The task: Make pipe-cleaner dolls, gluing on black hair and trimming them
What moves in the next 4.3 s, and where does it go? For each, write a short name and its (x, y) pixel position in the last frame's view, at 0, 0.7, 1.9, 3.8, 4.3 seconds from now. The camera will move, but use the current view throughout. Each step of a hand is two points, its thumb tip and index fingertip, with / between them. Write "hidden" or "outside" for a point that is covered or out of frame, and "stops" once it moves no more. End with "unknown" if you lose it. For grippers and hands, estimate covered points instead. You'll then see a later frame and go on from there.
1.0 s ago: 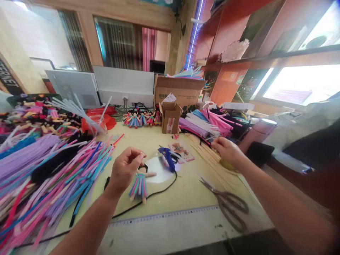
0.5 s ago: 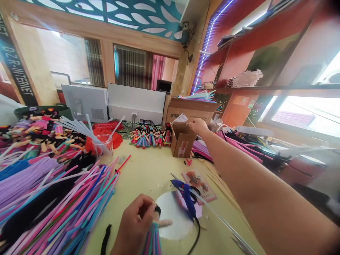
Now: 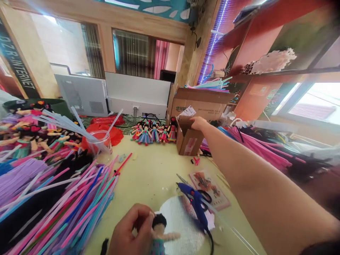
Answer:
blue hot glue gun: (196, 201) (196, 201) (196, 201) (208, 197) (219, 201)
left hand: (149, 211)/(151, 219) (154, 220)/(151, 217) (158, 220)/(159, 228) (185, 231)/(182, 229) (182, 225)/(179, 220)
right hand: (188, 119)/(189, 117) (221, 250)/(219, 244) (201, 112)/(200, 112) (204, 204)/(201, 207) (213, 210)/(209, 212)

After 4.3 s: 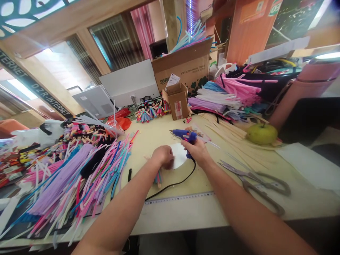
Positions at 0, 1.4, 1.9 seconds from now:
pipe-cleaner doll with black hair and pink-blue skirt: (158, 175) (154, 148) (152, 148)
blue hot glue gun: (187, 136) (178, 131) (176, 138)
left hand: (172, 158)/(172, 157) (158, 147)/(155, 144) (152, 148)/(152, 146)
right hand: (181, 141)/(183, 144) (170, 133)/(171, 140) (170, 140)/(170, 148)

